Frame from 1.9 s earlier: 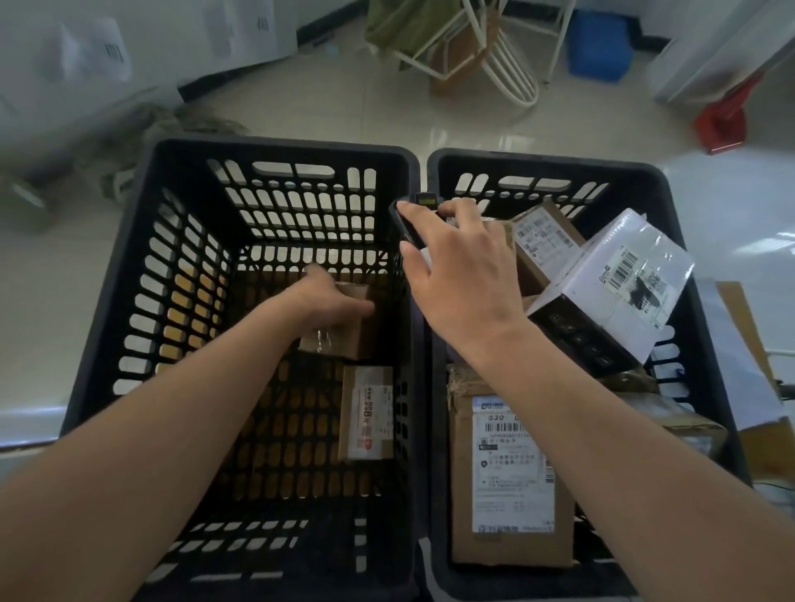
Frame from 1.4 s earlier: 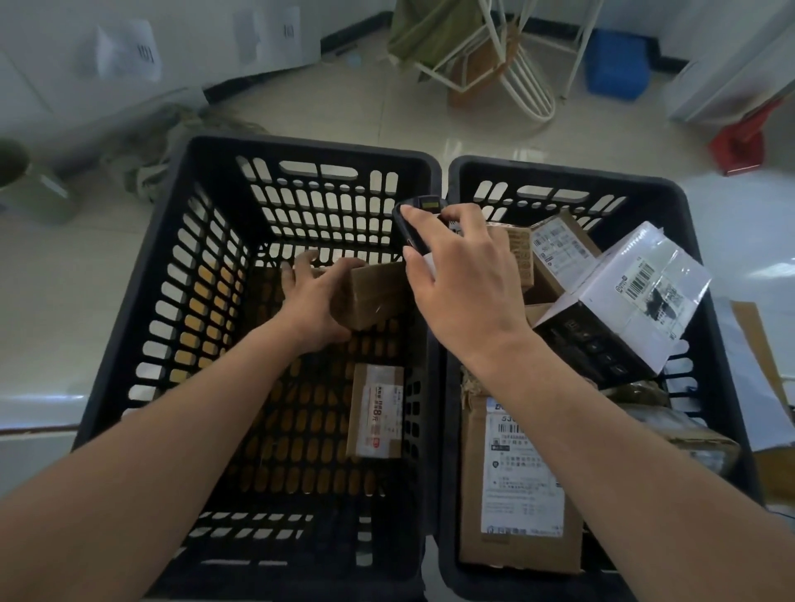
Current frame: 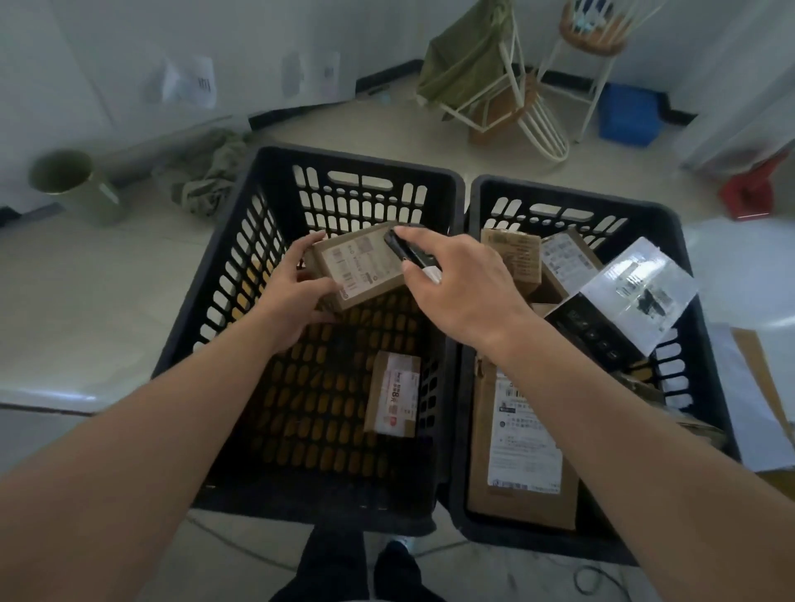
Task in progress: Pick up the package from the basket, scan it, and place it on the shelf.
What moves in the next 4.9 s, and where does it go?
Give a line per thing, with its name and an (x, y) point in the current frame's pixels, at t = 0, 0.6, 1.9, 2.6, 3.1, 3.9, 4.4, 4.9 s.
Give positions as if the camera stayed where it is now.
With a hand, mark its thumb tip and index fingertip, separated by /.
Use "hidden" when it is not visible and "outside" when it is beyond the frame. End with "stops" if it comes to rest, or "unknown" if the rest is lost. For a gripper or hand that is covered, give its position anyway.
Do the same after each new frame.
black handheld barcode scanner: (414, 253) (425, 358) (207, 487) hidden hidden hidden hidden hidden
brown box with faded label: (360, 264) (348, 216) (192, 161) outside hidden hidden hidden hidden
left hand: (343, 285)/(329, 236) (304, 285)/(318, 211) unknown
right hand: (407, 258)/(404, 218) (413, 372)/(387, 315) unknown

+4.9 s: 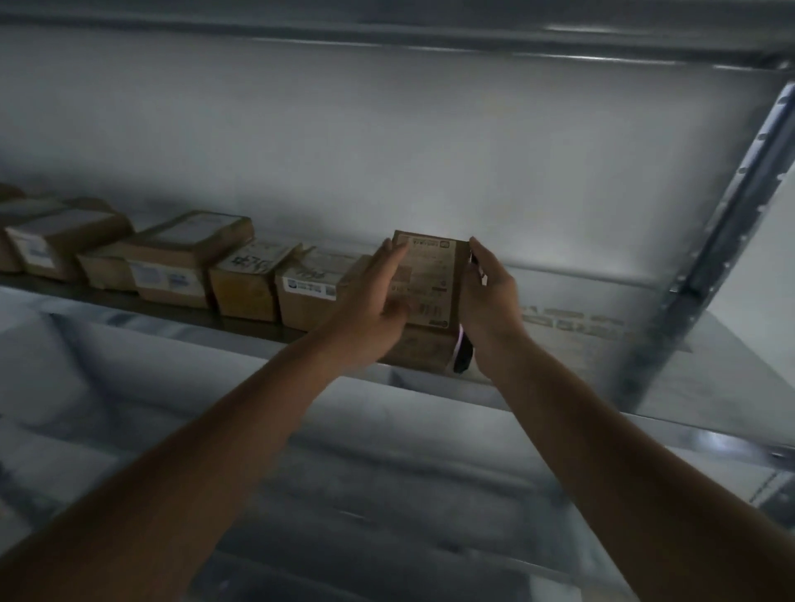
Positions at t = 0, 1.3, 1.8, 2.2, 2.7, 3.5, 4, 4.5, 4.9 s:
black handheld barcode scanner: (467, 329) (581, 315) outside hidden hidden hidden hidden hidden hidden
left hand: (407, 303)/(408, 236) (536, 331)/(555, 286) outside unknown
right hand: (470, 262)/(473, 238) (568, 320)/(585, 278) outside unknown

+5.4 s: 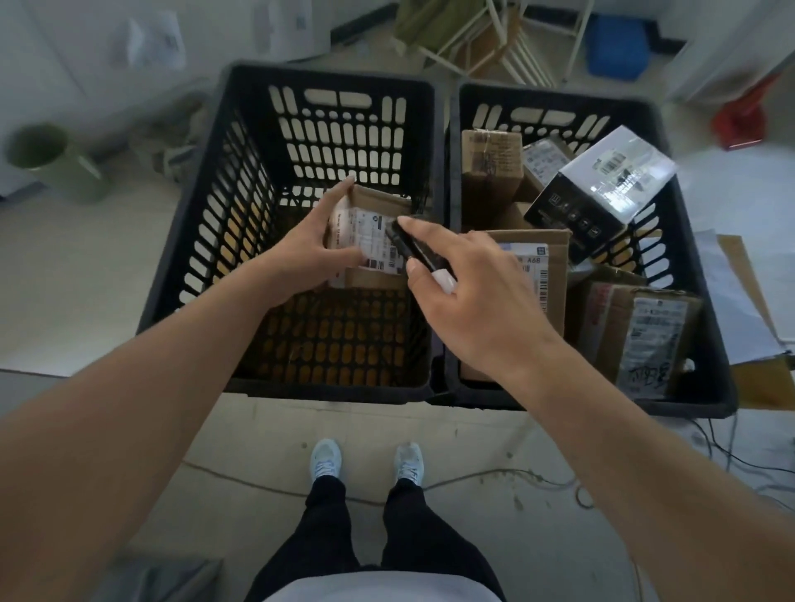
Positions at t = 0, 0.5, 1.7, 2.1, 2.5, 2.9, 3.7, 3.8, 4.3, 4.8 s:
black handheld barcode scanner: (419, 254) (394, 271) (344, 280) (333, 250) (337, 255) (326, 260) (300, 240) (293, 218) (358, 86) hidden
small brown box marked 1572 with red-printed tape: (370, 238) (334, 184) (283, 110) (265, 97) (253, 94) (240, 103) (230, 112) (222, 90) (126, 70) hidden
left hand: (367, 258)/(358, 175) (312, 166)/(307, 116) (268, 101)/(260, 33) (250, 92)/(236, 20) (240, 94)/(228, 17) (234, 99)/(222, 22) (225, 116)/(215, 29) (223, 119)/outside (146, 105)/outside unknown
right hand: (413, 257)/(412, 206) (378, 273)/(368, 233) (318, 292)/(309, 254) (305, 256)/(302, 221) (314, 267)/(311, 240) (308, 275)/(307, 245) (272, 245)/(285, 204) (262, 219)/(273, 168) (320, 69)/outside unknown

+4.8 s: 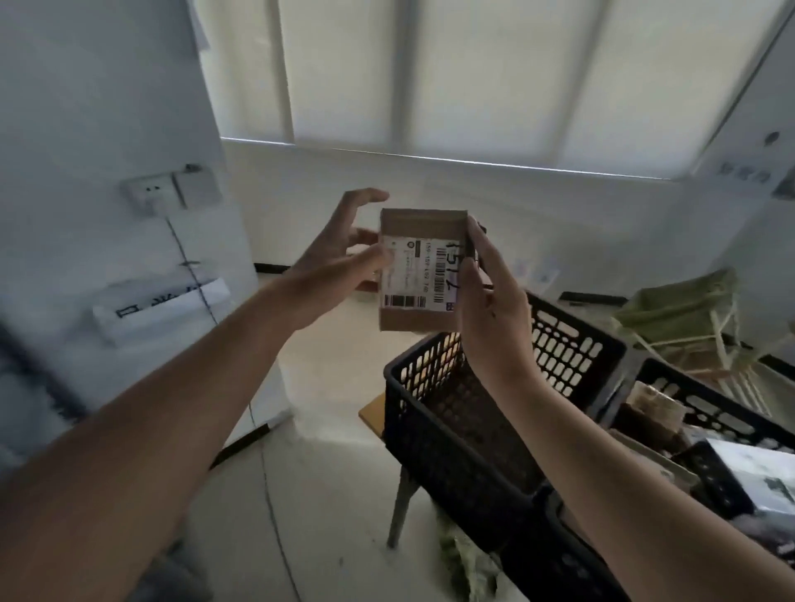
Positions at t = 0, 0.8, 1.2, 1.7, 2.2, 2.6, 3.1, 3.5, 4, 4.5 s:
black handheld barcode scanner: (479, 261) outside hidden outside outside outside outside outside outside outside
small brown box marked 1572 with red-printed tape: (422, 269) outside hidden outside outside outside outside outside outside hidden
right hand: (468, 262)/(474, 223) outside unknown

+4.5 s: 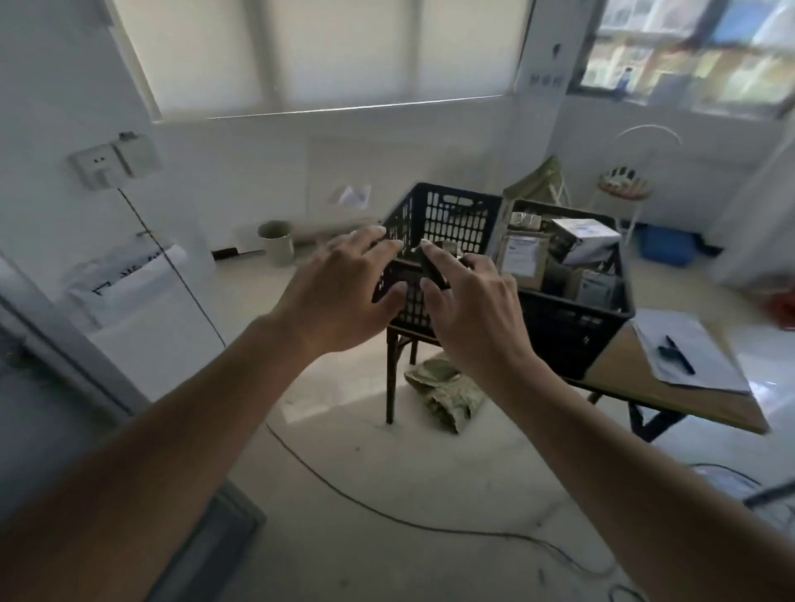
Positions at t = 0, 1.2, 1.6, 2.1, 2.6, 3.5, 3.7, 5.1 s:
black handheld barcode scanner: (436, 267) (565, 260) (581, 279) (592, 266) (595, 267) (576, 237) (568, 236) (531, 217)
brown box with large white 530 label: (522, 258) (522, 258) (531, 263) (539, 261) (543, 259) (539, 221) (531, 213) (494, 200)
left hand: (408, 281)/(391, 243) (531, 266)/(524, 245) (543, 273)/(524, 241) (556, 271)/(523, 225) (555, 267)/(521, 227) (527, 225)/(530, 192) (518, 215)/(525, 183) (483, 200)/(500, 169)
right hand: (423, 278)/(431, 234) (563, 258)/(566, 245) (573, 255)/(567, 251) (593, 242)/(583, 240) (594, 244)/(585, 240) (574, 234)/(562, 223) (568, 235)/(557, 222) (528, 215)/(519, 205)

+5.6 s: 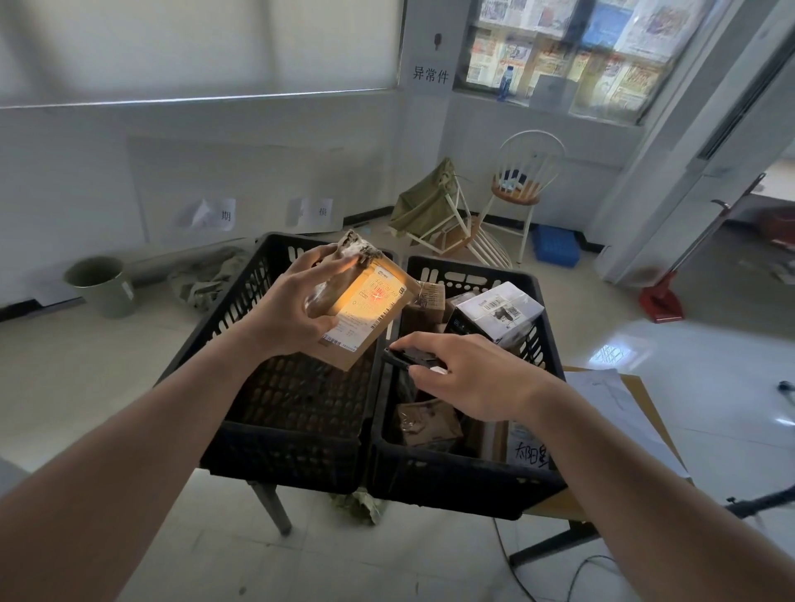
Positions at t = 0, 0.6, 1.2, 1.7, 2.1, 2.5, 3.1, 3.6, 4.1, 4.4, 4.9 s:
black handheld barcode scanner: (414, 360) (417, 353) (428, 349) (475, 286) (392, 263) hidden hidden hidden hidden hidden hidden
brown box with large white 530 label: (358, 302) (355, 295) (364, 293) (399, 284) (325, 327) hidden hidden hidden hidden hidden hidden
left hand: (335, 321)/(356, 254) (333, 313)/(347, 249) (340, 316)/(353, 244) (374, 306)/(357, 226) (294, 387)/(202, 273) unknown
right hand: (410, 362)/(391, 339) (411, 356)/(393, 328) (430, 345)/(406, 327) (474, 292)/(459, 257) (400, 276)/(380, 213) unknown

